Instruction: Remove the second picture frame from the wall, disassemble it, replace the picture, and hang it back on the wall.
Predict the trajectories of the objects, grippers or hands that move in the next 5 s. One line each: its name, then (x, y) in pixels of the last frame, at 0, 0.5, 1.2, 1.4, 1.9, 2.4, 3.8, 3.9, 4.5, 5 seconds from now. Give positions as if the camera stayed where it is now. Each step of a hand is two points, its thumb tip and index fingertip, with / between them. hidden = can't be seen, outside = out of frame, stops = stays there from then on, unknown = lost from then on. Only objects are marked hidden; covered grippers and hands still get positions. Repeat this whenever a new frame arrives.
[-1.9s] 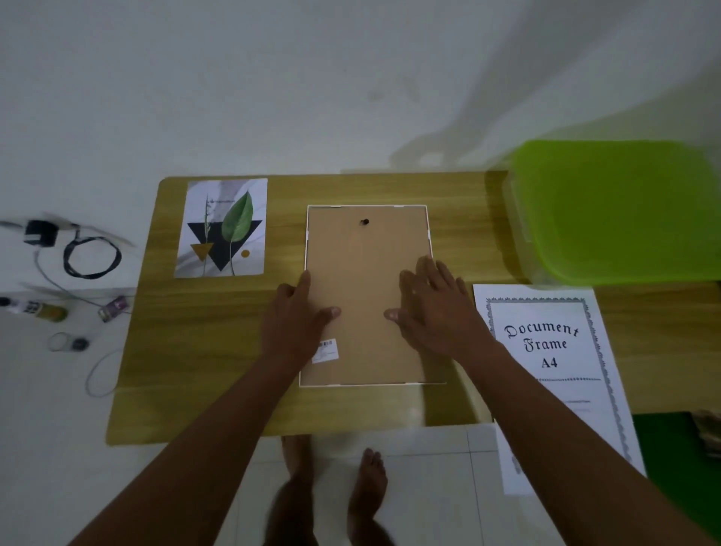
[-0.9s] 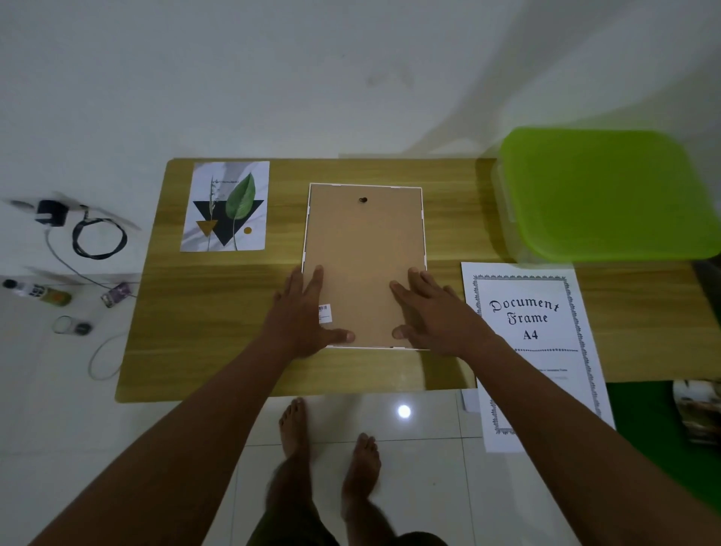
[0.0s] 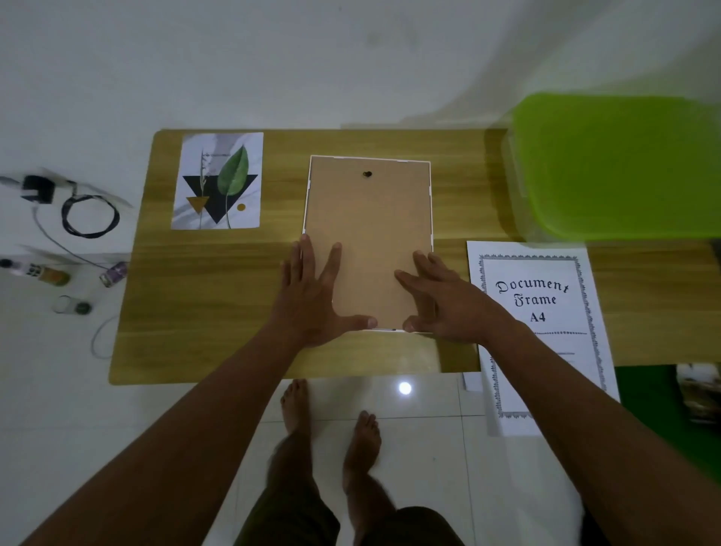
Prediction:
white picture frame with car photo: (368, 242) (363, 236) (363, 239) (363, 238) (358, 239) (357, 234) (387, 225) (399, 226) (375, 194) (302, 45)
left hand: (375, 321)/(332, 241) (378, 314)/(331, 241) (365, 282)/(336, 231) (365, 284)/(339, 228) (362, 270)/(326, 213) (337, 245)/(297, 208) (357, 231)/(374, 186) (380, 245)/(391, 190) (314, 186)/(278, 156) (28, 40)/outside
right hand: (404, 325)/(400, 266) (406, 311)/(406, 260) (381, 293)/(397, 241) (381, 270)/(400, 233) (382, 261)/(400, 215) (380, 258)/(410, 208) (359, 214)/(380, 136) (383, 206)/(397, 125) (502, 215)/(529, 113) unknown

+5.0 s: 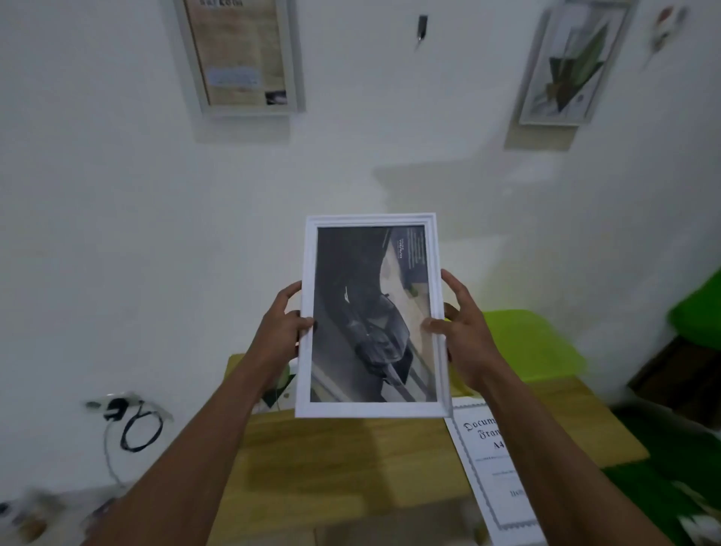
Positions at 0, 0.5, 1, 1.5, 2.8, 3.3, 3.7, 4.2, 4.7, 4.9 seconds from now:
white picture frame with car photo: (372, 314) (400, 241) (425, 159) (419, 118) (415, 121) stops
left hand: (309, 318)/(307, 282) (341, 244)/(327, 186) (375, 162)/(364, 100) (378, 125)/(362, 61) (373, 129)/(361, 75) (372, 132)/(358, 78) (378, 130)/(368, 73) (379, 130)/(366, 77) (385, 126)/(363, 75) (390, 119)/(367, 71)
right hand: (426, 328)/(433, 272) (456, 258)/(467, 196) (466, 163)/(495, 106) (456, 121)/(482, 67) (450, 125)/(478, 81) (450, 126)/(476, 81) (451, 128)/(475, 83) (447, 129)/(473, 89) (444, 127)/(475, 86) (449, 123)/(479, 84)

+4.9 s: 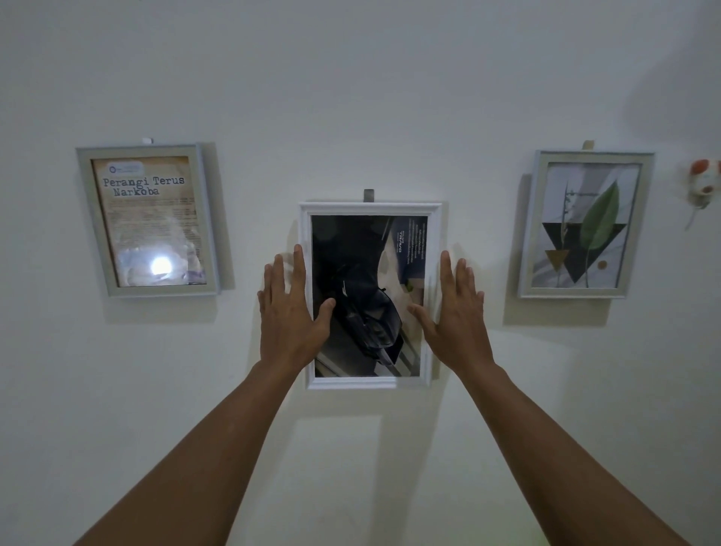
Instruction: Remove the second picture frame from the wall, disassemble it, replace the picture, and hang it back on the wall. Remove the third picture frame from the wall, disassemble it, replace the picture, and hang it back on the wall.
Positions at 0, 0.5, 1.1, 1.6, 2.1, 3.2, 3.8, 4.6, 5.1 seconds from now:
small grey picture frame: (585, 224) (585, 224) (588, 224) (596, 217) (546, 290) outside outside outside outside
left hand: (332, 296)/(295, 247) (459, 275)/(443, 221) (541, 237)/(527, 198) (541, 235)/(543, 179) (481, 304)/(464, 234) outside outside outside outside
right hand: (412, 300)/(449, 254) (519, 298)/(540, 253) (624, 247)/(657, 213) (633, 246)/(668, 192) (618, 324)/(636, 243) outside outside outside outside

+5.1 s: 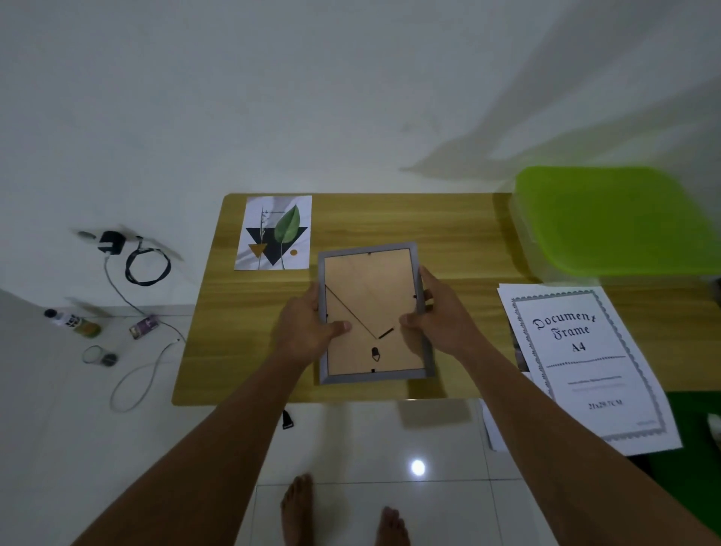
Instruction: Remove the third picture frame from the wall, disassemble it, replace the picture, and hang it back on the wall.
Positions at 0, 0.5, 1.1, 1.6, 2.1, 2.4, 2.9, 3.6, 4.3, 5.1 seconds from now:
small grey picture frame: (373, 313) (387, 309) (389, 307) stops
brown backing board with stand: (373, 312) (387, 309) (389, 306) stops
left hand: (349, 325)/(329, 289) (367, 316)/(340, 291) (360, 342)/(341, 284) (360, 347)/(344, 278) stops
right hand: (400, 314)/(424, 267) (415, 318)/(429, 282) (432, 313)/(430, 311) (430, 289)/(429, 291) (433, 290)/(432, 292) (428, 292)/(431, 286) (430, 292)/(433, 274) (393, 258)/(395, 254) (394, 252)/(396, 254) (386, 264)/(393, 259)

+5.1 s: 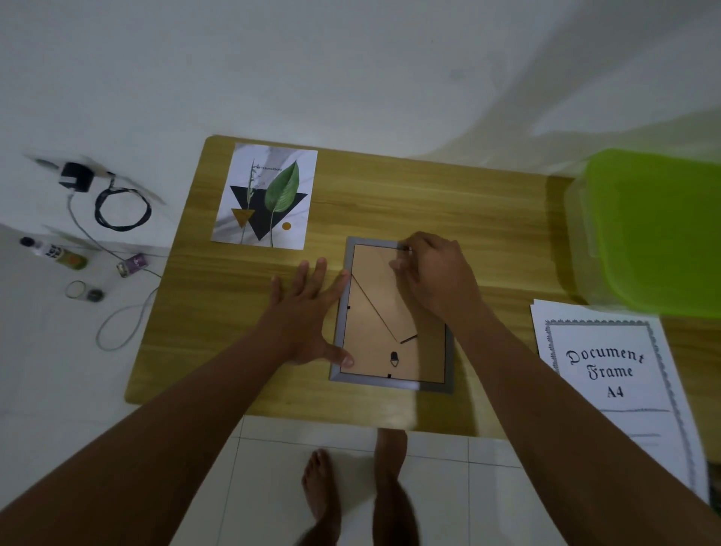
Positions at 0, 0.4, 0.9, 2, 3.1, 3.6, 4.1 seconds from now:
right hand: (399, 259)/(409, 251) (357, 301)/(386, 266) (351, 302)/(385, 272) (383, 335)/(397, 299) (392, 386)/(388, 369) (392, 385)/(388, 372) (386, 322)/(409, 299)

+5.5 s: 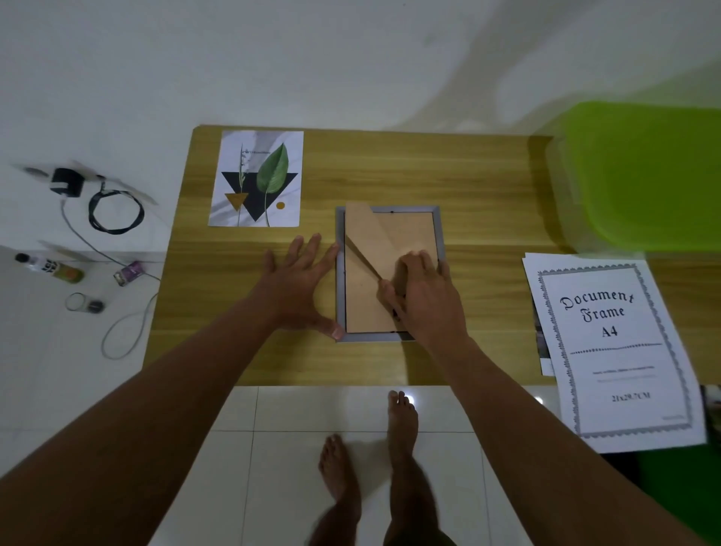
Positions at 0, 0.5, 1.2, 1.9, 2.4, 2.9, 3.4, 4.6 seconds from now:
brown backing board with stand: (391, 270) (392, 271) (394, 273) (419, 276) (475, 209) (496, 192) stops
left hand: (345, 335)/(336, 240) (345, 336)/(336, 242) (347, 337)/(338, 242) (349, 338)/(339, 243) (355, 326)/(343, 242) (347, 323)/(336, 234) (347, 324)/(336, 238) (360, 270)/(344, 237)
right hand: (389, 282)/(409, 275) (389, 282)/(414, 277) (389, 279)/(413, 273) (417, 281)/(434, 271) (475, 213)/(488, 213) (490, 194)/(499, 199) (425, 228)/(442, 199) (393, 286)/(391, 276)

